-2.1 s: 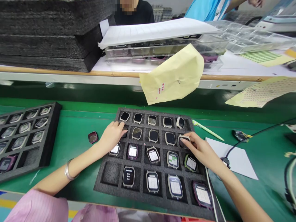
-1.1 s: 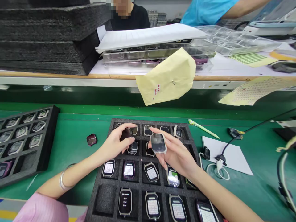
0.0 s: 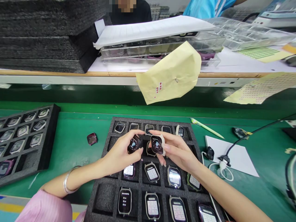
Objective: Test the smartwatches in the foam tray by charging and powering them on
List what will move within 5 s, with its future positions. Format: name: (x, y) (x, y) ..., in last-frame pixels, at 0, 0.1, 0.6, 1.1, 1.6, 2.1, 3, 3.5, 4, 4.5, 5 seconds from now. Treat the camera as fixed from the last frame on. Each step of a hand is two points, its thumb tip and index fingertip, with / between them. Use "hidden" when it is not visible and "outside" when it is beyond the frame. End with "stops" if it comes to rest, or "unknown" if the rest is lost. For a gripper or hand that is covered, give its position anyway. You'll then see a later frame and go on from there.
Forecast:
black smartwatch: (135, 144) (134, 144) (134, 145) (133, 143) (133, 140) (127, 143) (137, 141) (137, 142) (135, 141) (133, 143) (133, 147)
silver smartwatch: (157, 145) (157, 145) (159, 144) (158, 144) (158, 143) (169, 151) (158, 144) (157, 146) (190, 150) stops
silver smartwatch: (170, 151) (170, 151) (170, 151) (170, 151) (170, 151) (170, 151) (170, 151) (170, 151) (170, 151) (168, 152) (166, 141)
left hand: (140, 148)/(145, 135) (140, 148)/(145, 136) (140, 149)/(146, 135) (139, 146)/(144, 134) (139, 143)/(143, 132) (133, 146)/(139, 130) (138, 144)/(145, 130) (140, 145)/(146, 131) (140, 145)/(142, 131) (140, 147)/(143, 135) (141, 152)/(144, 141)
right hand: (161, 145)/(151, 131) (161, 145)/(151, 131) (162, 144)/(152, 131) (162, 143)/(151, 131) (161, 142)/(151, 130) (173, 151)/(161, 133) (158, 144)/(151, 131) (154, 149)/(149, 134) (189, 155)/(183, 141) (169, 150)/(167, 147) (167, 138)/(164, 131)

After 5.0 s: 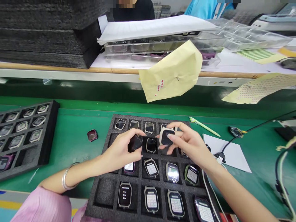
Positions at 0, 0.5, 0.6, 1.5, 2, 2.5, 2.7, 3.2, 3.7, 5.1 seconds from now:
silver smartwatch: (167, 137) (159, 139) (158, 139) (155, 143) (157, 143) (158, 144) (156, 145) (156, 143) (162, 145) (156, 142)
left hand: (143, 148)/(146, 137) (144, 146)/(148, 130) (144, 146)/(148, 131) (142, 148)/(147, 136) (142, 148)/(147, 135) (141, 146)/(146, 134) (143, 146)/(146, 135) (144, 146)/(146, 135) (139, 143)/(144, 133) (140, 143)/(143, 128)
right hand: (168, 134)/(165, 128) (163, 139)/(154, 128) (163, 140)/(154, 130) (160, 144)/(151, 132) (161, 145)/(152, 133) (161, 147)/(154, 134) (159, 147)/(152, 134) (158, 146)/(151, 135) (166, 148)/(157, 134) (156, 142)/(151, 129)

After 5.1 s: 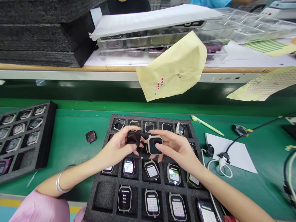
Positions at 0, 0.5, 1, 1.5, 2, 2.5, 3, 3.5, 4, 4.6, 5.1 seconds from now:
black smartwatch: (133, 140) (130, 144) (132, 145) (132, 148) (131, 146) (132, 146) (133, 146) (133, 148) (131, 151) (133, 140) (135, 141)
silver smartwatch: (155, 145) (152, 149) (153, 148) (153, 149) (154, 149) (155, 151) (153, 149) (154, 148) (155, 152) (156, 142) (157, 146)
left hand: (139, 145)/(142, 129) (136, 149)/(140, 139) (139, 151)/(143, 139) (138, 153)/(144, 142) (139, 150)/(142, 139) (139, 150)/(143, 138) (140, 149)/(143, 139) (141, 152)/(143, 142) (139, 153)/(143, 142) (135, 143)/(140, 129) (136, 145)/(142, 131)
right hand: (156, 144)/(150, 131) (157, 150)/(150, 138) (157, 149)/(147, 137) (157, 152)/(147, 138) (157, 154)/(149, 138) (158, 153)/(148, 137) (156, 150)/(147, 137) (156, 150)/(148, 136) (157, 153)/(148, 140) (157, 141)/(149, 128) (154, 146)/(148, 130)

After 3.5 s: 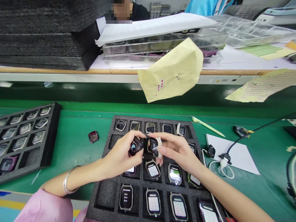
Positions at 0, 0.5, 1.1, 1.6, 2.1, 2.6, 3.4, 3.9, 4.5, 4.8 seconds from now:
black smartwatch: (135, 146) (133, 148) (135, 138) (136, 139) (134, 144) (128, 146) (119, 143) (114, 142) stops
silver smartwatch: (155, 146) (156, 149) (157, 141) (157, 144) (164, 149) (169, 147) hidden hidden hidden hidden
silver smartwatch: hidden hidden hidden hidden (152, 146) (152, 146) (164, 141) (159, 136) (156, 140) (156, 141)
left hand: (142, 150)/(145, 140) (140, 151)/(144, 141) (136, 141)/(141, 128) (138, 143)/(143, 130) (138, 144)/(140, 134) (133, 142)/(136, 136) (125, 139)/(125, 138) (141, 145)/(138, 144) (148, 145)/(148, 132) (146, 147)/(147, 131)
right hand: (157, 148)/(149, 135) (158, 151)/(149, 138) (158, 139)/(150, 127) (155, 144)/(149, 129) (164, 157)/(157, 136) (160, 150)/(154, 142) (157, 141)/(153, 131) (162, 139)/(153, 121) (160, 140)/(151, 125) (159, 143)/(150, 127)

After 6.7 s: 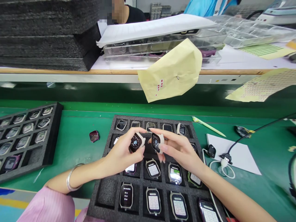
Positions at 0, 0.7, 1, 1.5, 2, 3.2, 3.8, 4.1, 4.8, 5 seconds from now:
silver smartwatch: (157, 142) (158, 143) (166, 148) (156, 144) (157, 142) (155, 145) (155, 146) stops
left hand: (143, 146)/(147, 132) (143, 147)/(147, 134) (140, 150)/(145, 133) (143, 146)/(143, 125) (138, 140)/(142, 127) (141, 147)/(144, 133) stops
right hand: (159, 145)/(150, 129) (160, 146)/(151, 129) (169, 154)/(161, 133) (161, 142)/(150, 128) (158, 141)/(151, 129) (158, 150)/(150, 131) (156, 150)/(147, 134) (158, 150)/(149, 135) (158, 153)/(150, 135) (158, 153)/(150, 137)

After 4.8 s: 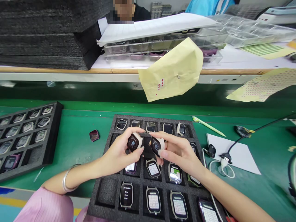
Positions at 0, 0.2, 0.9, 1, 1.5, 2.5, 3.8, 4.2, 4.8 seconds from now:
left hand: (142, 147)/(145, 133) (141, 148)/(145, 135) (141, 145)/(144, 132) (141, 145)/(144, 132) (138, 146)/(141, 131) (137, 139)/(142, 128) (142, 146)/(144, 132) stops
right hand: (159, 152)/(150, 134) (159, 152)/(150, 136) (158, 152)/(151, 135) (159, 151)/(152, 134) (164, 154)/(157, 135) (159, 141)/(152, 127) (158, 150)/(149, 133) (158, 151)/(149, 135) (160, 150)/(150, 134)

